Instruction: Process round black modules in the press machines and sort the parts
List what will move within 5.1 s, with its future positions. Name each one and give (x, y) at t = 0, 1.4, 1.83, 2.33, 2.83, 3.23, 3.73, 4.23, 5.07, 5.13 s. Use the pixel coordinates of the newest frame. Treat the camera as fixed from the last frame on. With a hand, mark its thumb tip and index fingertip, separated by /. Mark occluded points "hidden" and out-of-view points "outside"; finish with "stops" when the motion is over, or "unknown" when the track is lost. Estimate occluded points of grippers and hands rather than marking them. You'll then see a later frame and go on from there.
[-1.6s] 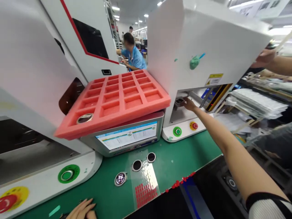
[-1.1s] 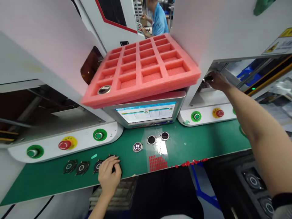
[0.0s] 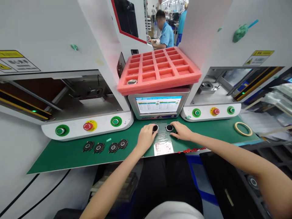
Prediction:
round black watch module with silver rim: (145, 134) (145, 134) (145, 134) (145, 134) (145, 134) (145, 134) (146, 136) (158, 159) (174, 201) (175, 202)
round black watch module with silver rim: (155, 128) hidden hidden hidden (95, 91) (93, 93) (93, 93) (93, 93) hidden hidden
round black watch module with silver rim: (169, 128) (172, 125) (214, 84) (210, 83) (206, 82) (207, 86) (207, 86) (207, 86) hidden hidden
right hand: (172, 133)/(170, 127) (173, 127)/(171, 124) (210, 84)/(212, 82) unknown

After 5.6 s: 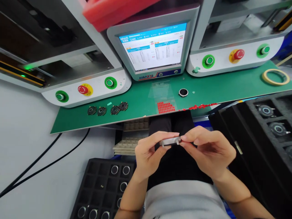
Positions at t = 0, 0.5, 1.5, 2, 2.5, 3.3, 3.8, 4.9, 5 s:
round black watch module with silver rim: (171, 141) (168, 139) (155, 118) (149, 112) (152, 105) outside outside hidden hidden
round black watch module with silver rim: (183, 92) (183, 92) (183, 92) (183, 92) (183, 92) (183, 92) (186, 90) (176, 135) (176, 137)
left hand: (171, 143)/(175, 136) (165, 138)/(166, 133) (154, 123)/(153, 115) (149, 111)/(150, 109) (151, 103)/(154, 102) (192, 118)/(192, 117) (193, 92)/(191, 86) (178, 136)/(181, 132) (179, 139)/(183, 133)
right hand: (181, 145)/(195, 147) (186, 143)/(197, 152) (155, 151)/(170, 143) (167, 113)/(171, 112) (161, 102)/(161, 101) outside outside (184, 138)/(194, 138) (184, 139)/(197, 140)

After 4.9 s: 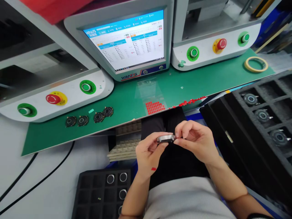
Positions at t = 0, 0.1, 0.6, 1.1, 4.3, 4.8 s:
round black watch module with silver rim: (166, 139) (167, 140) (167, 139) (150, 120) hidden hidden
round black watch module with silver rim: (121, 210) (121, 210) (121, 210) (121, 210) (120, 211) (97, 170)
left hand: (168, 139)/(170, 135) (170, 143)/(173, 137) (168, 142)/(171, 136) (149, 124)/(145, 116) (125, 206)/(122, 207) (110, 169)/(102, 165)
right hand: (174, 142)/(184, 140) (174, 143)/(187, 142) (175, 141)/(186, 142) (156, 166)/(170, 169) unknown

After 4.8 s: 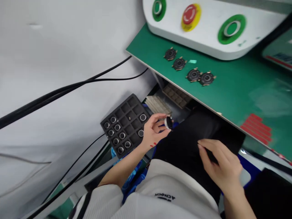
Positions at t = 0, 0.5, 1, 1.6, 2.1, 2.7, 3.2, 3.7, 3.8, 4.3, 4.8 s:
round black watch module with silver rim: (169, 123) (237, 128) (233, 140) (242, 183) (242, 185) (229, 178) (227, 168) (224, 166) (226, 167) (231, 174) (239, 185)
left hand: (170, 129)/(164, 116) (248, 147)/(236, 123) (249, 161)/(250, 144) (249, 200)/outside (242, 193)/outside (241, 201)/(280, 188) (239, 178)/(248, 181) (241, 180)/(243, 179) (240, 181)/(244, 181) (243, 189)/(253, 184) (246, 198)/(269, 197)
right hand: (202, 147)/(200, 146) (216, 162)/(227, 167) (224, 181)/(241, 194) (273, 209)/outside (267, 205)/(291, 216) (256, 202)/(265, 195) (233, 180)/(253, 174) (230, 179)/(254, 181) (230, 179)/(254, 181) (238, 181)/(247, 172) (246, 189)/(252, 187)

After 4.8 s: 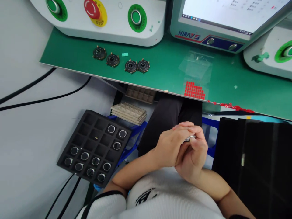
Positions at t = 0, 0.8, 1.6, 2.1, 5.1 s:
round black watch module with silver rim: (189, 138) (193, 138) (191, 129) (183, 114) (172, 79)
round black watch module with silver rim: (107, 167) (107, 167) (107, 167) (107, 167) (101, 170)
left hand: (191, 144)/(200, 134) (194, 140)/(198, 136) (198, 132)/(201, 128) (183, 104)/(186, 111) (110, 164)/(106, 164)
right hand: (190, 137)/(189, 133) (193, 133)/(190, 133) (205, 127)/(193, 121) (209, 122)/(200, 114) unknown

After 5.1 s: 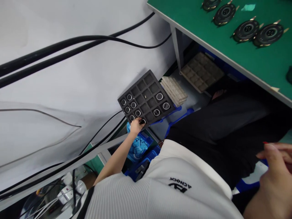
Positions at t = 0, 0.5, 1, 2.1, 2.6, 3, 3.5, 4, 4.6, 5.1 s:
round black watch module with silver rim: (142, 122) (142, 122) (142, 120) outside outside (282, 163) outside outside outside outside
left hand: (145, 121)/(142, 119) (145, 122)/(142, 119) (146, 120)/(142, 115) (265, 170)/outside (267, 165)/outside (265, 169)/outside (274, 174)/outside outside/(289, 161) outside outside

